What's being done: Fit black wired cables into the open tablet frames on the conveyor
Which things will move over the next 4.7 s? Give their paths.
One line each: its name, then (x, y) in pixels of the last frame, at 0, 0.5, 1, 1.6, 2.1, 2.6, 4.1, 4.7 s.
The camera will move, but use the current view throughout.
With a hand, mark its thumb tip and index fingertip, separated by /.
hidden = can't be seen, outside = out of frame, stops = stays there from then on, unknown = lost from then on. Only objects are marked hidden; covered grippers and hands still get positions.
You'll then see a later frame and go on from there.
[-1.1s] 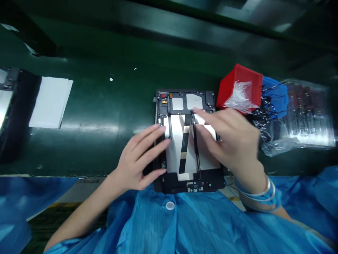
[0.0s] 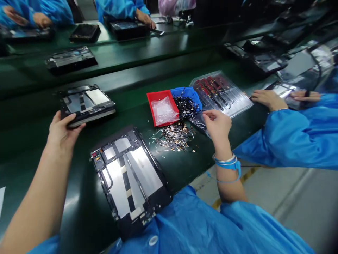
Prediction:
thin black cable: hidden (196, 105) (197, 101) (125, 157) (134, 151) (126, 151) (107, 185) (109, 179)
right hand: (204, 114)/(201, 114) (196, 105)/(194, 105) (200, 100)/(196, 100) (132, 149)/(124, 155) (145, 133)/(137, 134) (130, 149)/(128, 152) (101, 179)/(104, 176) (108, 172)/(110, 171)

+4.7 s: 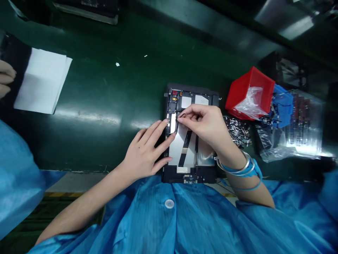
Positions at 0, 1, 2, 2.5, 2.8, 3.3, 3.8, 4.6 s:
open tablet frame: (190, 134) (190, 134) (237, 49) outside hidden hidden hidden hidden
thin black cable: (176, 126) (178, 123) (200, 37) hidden hidden hidden hidden hidden
thin black cable: hidden hidden hidden (279, 117) (303, 118) (275, 116) (269, 118) (256, 122)
left hand: (172, 156)/(174, 135) (173, 158)/(181, 134) (186, 64)/(182, 38) unknown
right hand: (178, 119)/(179, 119) (185, 128)/(179, 118) (288, 127)/(281, 124) (285, 119)/(278, 117) (307, 116)/(305, 117) (282, 113)/(279, 118) (274, 118)/(273, 120) (265, 118)/(263, 120)

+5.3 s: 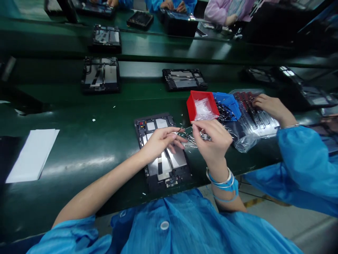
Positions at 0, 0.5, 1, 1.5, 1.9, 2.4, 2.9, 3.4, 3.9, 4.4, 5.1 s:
open tablet frame: (162, 152) (162, 152) (162, 152) (162, 152) (162, 152) (162, 152) (162, 152) (162, 152) (162, 152) (162, 152) (151, 132)
thin black cable: (184, 131) (176, 133) (176, 128) (156, 143) (145, 151) (148, 148) (148, 145) (148, 145) (148, 144) (148, 144) (139, 120)
left hand: (180, 135)/(186, 131) (174, 137)/(180, 118) (176, 129)/(168, 113) (130, 148)/(131, 133) (137, 170)/(142, 157) (136, 167)/(144, 156) (146, 170)/(148, 154) (148, 170)/(148, 154) (150, 172)/(154, 155) (149, 169)/(153, 153) (137, 157)/(129, 137)
right hand: (192, 127)/(185, 128) (178, 136)/(174, 137) (196, 116)/(192, 109) (155, 139)/(154, 134) (144, 147)/(144, 141) (146, 143)/(149, 143) (150, 142)/(149, 144) (152, 142)/(150, 144) (153, 142)/(151, 143) (153, 145)/(148, 139) (174, 141)/(171, 135)

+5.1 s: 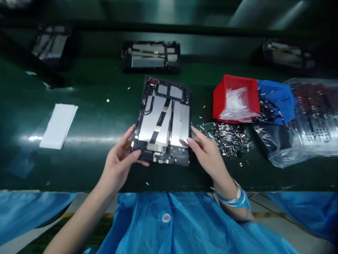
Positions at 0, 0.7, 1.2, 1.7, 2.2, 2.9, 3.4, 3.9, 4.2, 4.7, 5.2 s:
open tablet frame: (164, 121) (187, 50) (173, 50) stops
open tablet frame: (151, 56) (151, 56) (156, 91) (160, 122) (164, 149) stops
thin black cable: (151, 106) (197, 29) hidden hidden hidden hidden hidden hidden hidden hidden hidden
thin black cable: hidden hidden (290, 102) (301, 114) (241, 144) (170, 152) (166, 132) (163, 143) (164, 131) (141, 145) (139, 148)
left hand: (143, 148)/(138, 125) (191, 51)/(187, 41) unknown
right hand: (189, 138)/(186, 129) (311, 127)/(297, 126) (295, 108)/(288, 107) (318, 111)/(309, 113) (237, 136)/(240, 137) (177, 148)/(177, 148) (219, 120)/(213, 116) (167, 146)/(164, 146) (219, 119)/(212, 110) (155, 140)/(152, 144) (147, 141)/(148, 137)

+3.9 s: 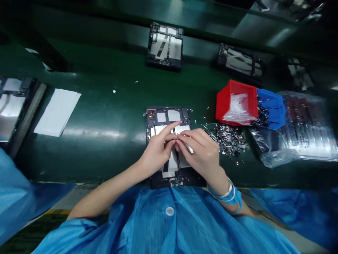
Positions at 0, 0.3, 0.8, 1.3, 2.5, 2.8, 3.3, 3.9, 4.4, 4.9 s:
thin black cable: (177, 136) (178, 125) (160, 135) (150, 140) (151, 138) (152, 136) (151, 134) (154, 135) (152, 133) (152, 137)
left hand: (176, 141)/(182, 122) (175, 138)/(177, 119) (154, 137)/(158, 120) (144, 161)/(148, 149) (148, 160)/(152, 148) (153, 164)/(155, 148) (154, 165)/(157, 149) (156, 165)/(158, 148) (156, 162)/(159, 148) (145, 164)/(144, 144)
right hand: (177, 140)/(174, 140) (228, 118)/(224, 109) (168, 133)/(165, 137) (155, 135)/(156, 131) (156, 132)/(157, 133) (157, 132)/(157, 132) (159, 129)/(157, 126) (163, 130)/(161, 131) (161, 129)/(161, 132) (199, 137)/(202, 139)

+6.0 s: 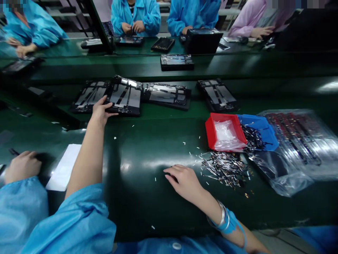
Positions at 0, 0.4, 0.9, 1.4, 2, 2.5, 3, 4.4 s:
open tablet frame: (166, 95) (167, 95) (174, 93) (167, 133) (176, 186) stops
thin black cable: hidden hidden hidden hidden (260, 161) (186, 138) (264, 165) (288, 159)
left hand: (115, 99)/(109, 94) (150, 98)/(146, 94) (161, 95)/(156, 94) (158, 149)/(159, 149) (165, 193)/(167, 182) (154, 140)/(154, 144) (155, 140)/(155, 145) (157, 140)/(160, 140)
right hand: (167, 175)/(163, 174) (168, 176)/(165, 176) (170, 178)/(169, 181) (175, 176)/(173, 179) (267, 160)/(262, 159) (188, 135)/(184, 133) (267, 158)/(259, 157) (280, 140)/(284, 149)

